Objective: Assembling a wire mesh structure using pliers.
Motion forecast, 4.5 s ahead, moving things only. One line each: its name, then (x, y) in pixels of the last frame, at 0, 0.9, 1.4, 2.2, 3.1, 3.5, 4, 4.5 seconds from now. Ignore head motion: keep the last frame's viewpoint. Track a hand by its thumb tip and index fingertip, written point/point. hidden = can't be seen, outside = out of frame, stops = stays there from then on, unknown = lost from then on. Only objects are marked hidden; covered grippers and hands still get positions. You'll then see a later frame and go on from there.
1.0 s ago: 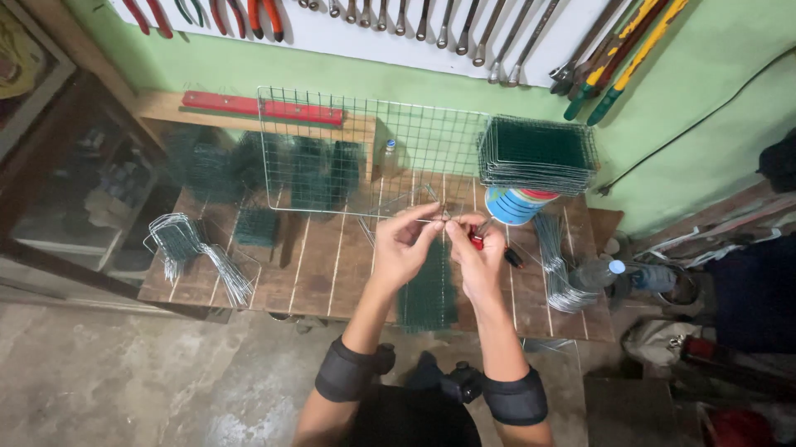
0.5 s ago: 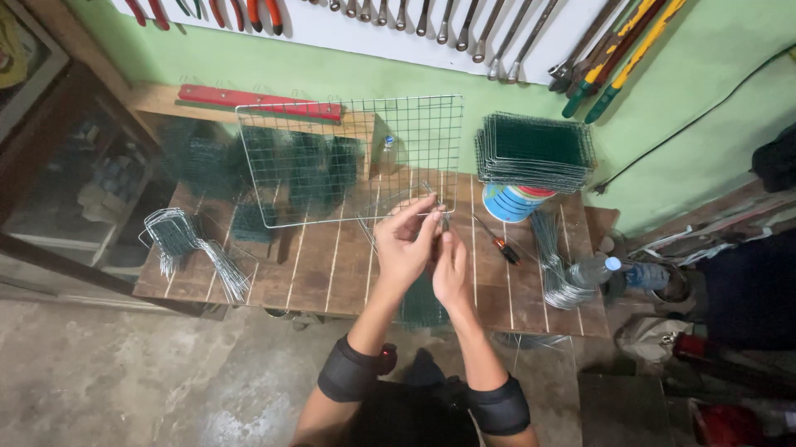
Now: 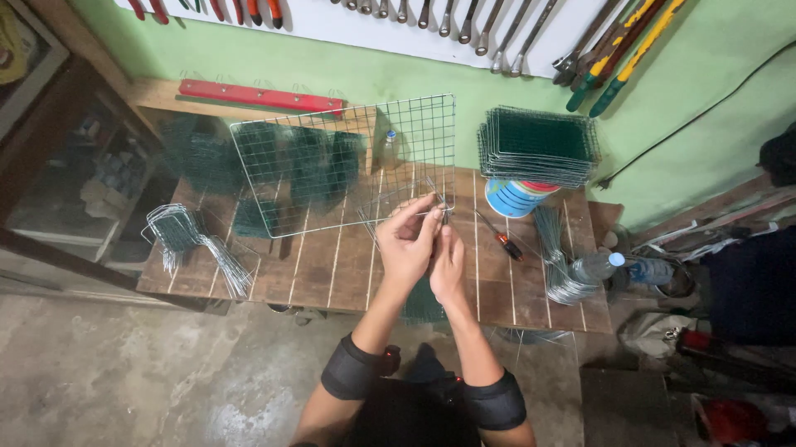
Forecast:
wire mesh panel with silver frame: (352, 164) (349, 173) (353, 191) (387, 148) (379, 158) (370, 157) (374, 158) (377, 153)
left hand: (436, 214)/(433, 197) (435, 213)/(432, 198) (428, 214)/(428, 200) (440, 223)/(440, 201) (441, 222)/(437, 199) (446, 227)/(442, 204) (443, 227)/(439, 205) (441, 220)/(438, 197)
right hand: (448, 227)/(426, 233) (446, 224)/(427, 226) (443, 222)/(426, 238) (449, 228)/(468, 207) (449, 224)/(462, 214) (459, 239)/(463, 216) (449, 231)/(464, 215) (452, 227)/(464, 207)

